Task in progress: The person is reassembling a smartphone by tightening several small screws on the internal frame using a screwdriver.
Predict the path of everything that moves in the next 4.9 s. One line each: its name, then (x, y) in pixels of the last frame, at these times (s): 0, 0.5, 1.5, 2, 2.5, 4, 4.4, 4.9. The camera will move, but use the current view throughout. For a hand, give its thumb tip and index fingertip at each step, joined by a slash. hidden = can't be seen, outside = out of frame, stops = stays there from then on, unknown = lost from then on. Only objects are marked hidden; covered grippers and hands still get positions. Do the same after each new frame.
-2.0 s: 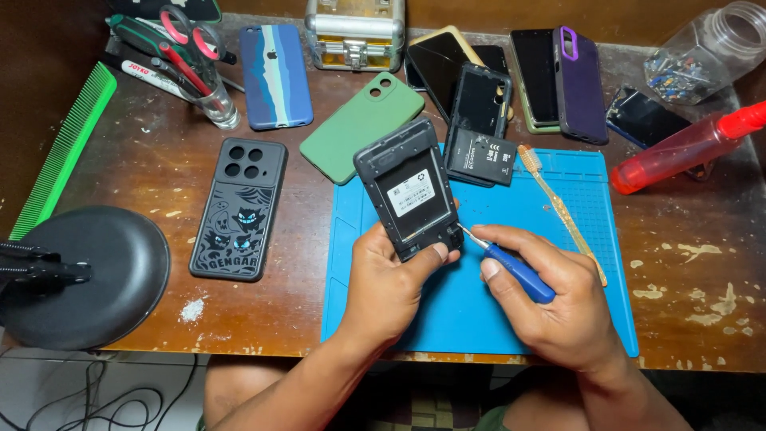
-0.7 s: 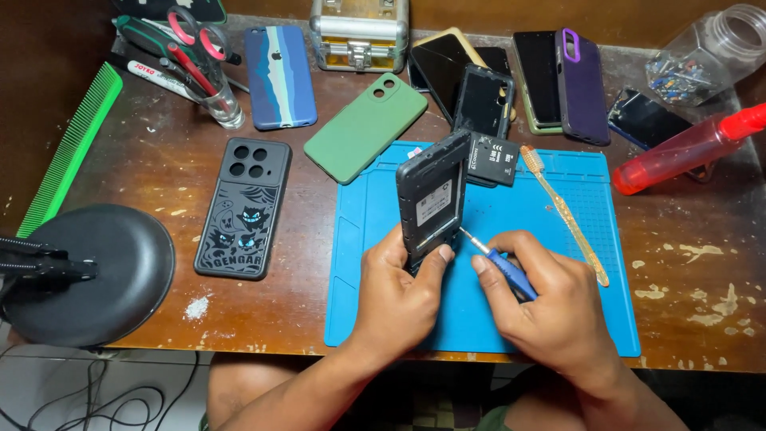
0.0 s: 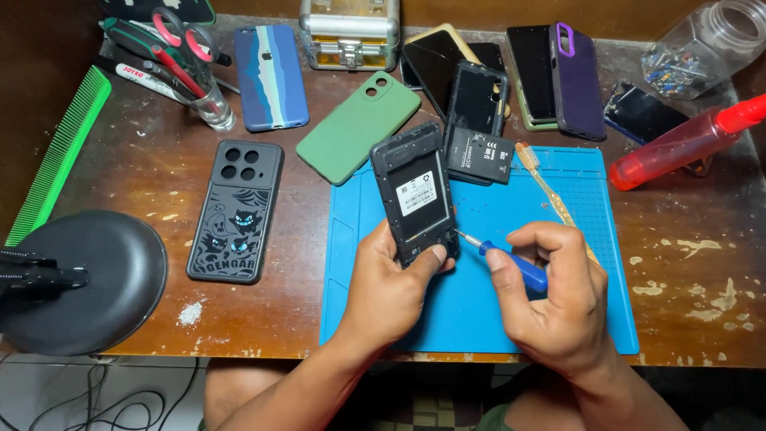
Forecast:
right hand: (495, 257)/(518, 238) (493, 263)/(504, 248) (512, 251)/(504, 242) (489, 259)/(498, 245) (508, 256)/(499, 237) (497, 265)/(501, 241) (482, 269)/(506, 238) (504, 262)/(509, 239)

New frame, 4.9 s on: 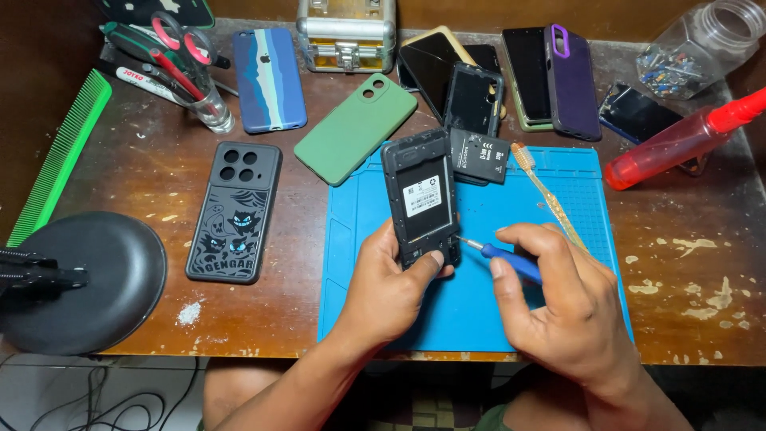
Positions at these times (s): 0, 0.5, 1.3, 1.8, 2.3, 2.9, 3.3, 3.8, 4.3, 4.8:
right hand: (501, 260)/(506, 237) (499, 258)/(501, 247) (506, 257)/(504, 246) (501, 260)/(500, 241) (503, 257)/(499, 245) (504, 262)/(500, 253) (508, 271)/(499, 265) (507, 264)/(501, 258) stops

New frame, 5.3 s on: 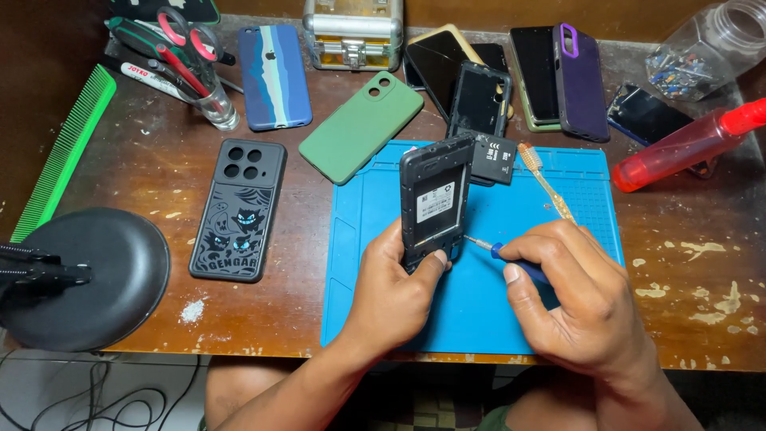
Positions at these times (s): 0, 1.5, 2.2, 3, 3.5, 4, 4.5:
black smartphone with open back and white label: (434, 204) (435, 209) (434, 209) (445, 214) (452, 222) (433, 209) (402, 198)
blue-handled screwdriver: (515, 259) (519, 259) (511, 257) (514, 260) (512, 264) (516, 257) (512, 227)
left hand: (443, 252)/(452, 227) (462, 262)/(455, 228) (467, 263)/(461, 227) (460, 260)/(459, 236) (462, 265)/(465, 242) (457, 255)/(452, 227) (449, 246)/(434, 211)
right hand: (511, 266)/(508, 257) (486, 263)/(513, 256) (481, 259)/(508, 258) (483, 260)/(508, 270) (482, 265)/(505, 270) (494, 261)/(497, 257) (512, 229)/(507, 226)

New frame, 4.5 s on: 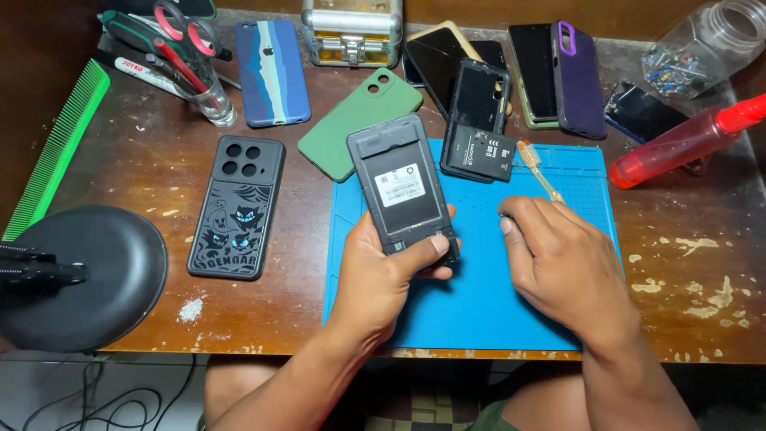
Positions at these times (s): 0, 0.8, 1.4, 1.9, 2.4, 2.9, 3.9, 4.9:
black smartphone with open back and white label: (401, 192) (414, 200) (430, 200) (454, 203) stops
blue-handled screwdriver: (510, 220) (542, 227) (569, 233) (524, 272) (563, 262) (555, 224) (498, 247) (485, 255)
left hand: (447, 239)/(432, 205) (453, 247)/(441, 218) (451, 257)/(449, 203) (460, 254)/(460, 215) (458, 250)/(458, 209) (456, 246)/(453, 204) (459, 249)/(457, 211) (458, 250)/(460, 217)
right hand: (510, 222)/(505, 219) (493, 208)/(485, 202) (569, 242)/(573, 216) (506, 278)/(532, 246) (542, 271)/(569, 246) (551, 234)/(587, 208) (497, 255)/(516, 238) (481, 265)/(493, 245)

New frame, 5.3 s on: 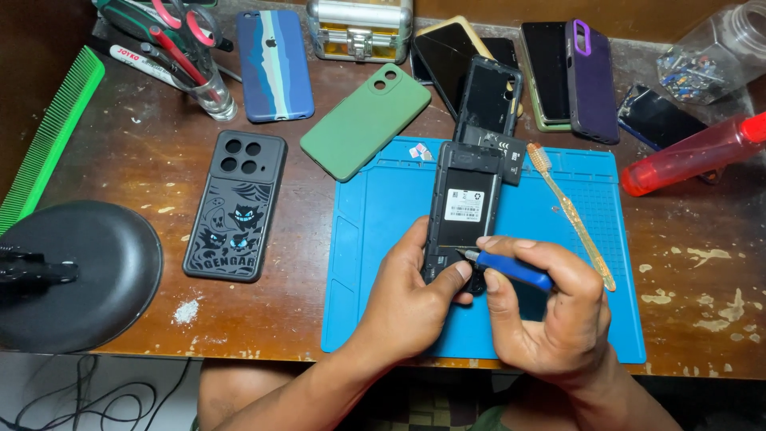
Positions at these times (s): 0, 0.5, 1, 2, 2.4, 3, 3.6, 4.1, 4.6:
left hand: (470, 264)/(470, 228) (462, 261)/(461, 232) (464, 261)/(463, 232) (465, 262)/(467, 235) (465, 263)/(465, 238) stops
right hand: (491, 279)/(527, 251) (501, 274)/(492, 260) (493, 285)/(515, 253) (504, 284)/(521, 261) (514, 281)/(517, 273) (506, 282)/(516, 261) (487, 289)/(516, 261) (507, 284)/(511, 258) (513, 279)/(524, 254)

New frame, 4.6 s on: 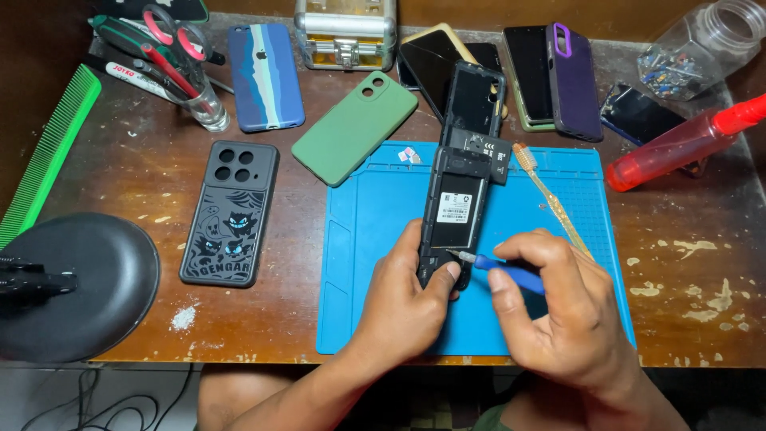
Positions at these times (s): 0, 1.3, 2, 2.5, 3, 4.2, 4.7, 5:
black smartphone with open back and white label: (454, 217) (391, 192) (421, 205) (427, 208) (427, 210) (420, 209) stops
blue-handled screwdriver: (497, 269) (523, 234) (523, 222) (532, 223) (540, 224) (521, 245) (498, 237) (498, 241)
left hand: (455, 264)/(453, 241) (414, 231)/(400, 193) (437, 244)/(429, 211) (443, 248)/(436, 211) (441, 248)/(433, 211) (439, 254)/(429, 200) (434, 253)/(425, 202) (437, 253)/(430, 209)
right hand: (498, 275)/(508, 250) (534, 249)/(521, 212) (528, 226)/(521, 222) (502, 216)/(505, 218) (525, 217)/(533, 194) (505, 255)/(509, 229) (492, 249)/(487, 224) (488, 254)/(484, 229)

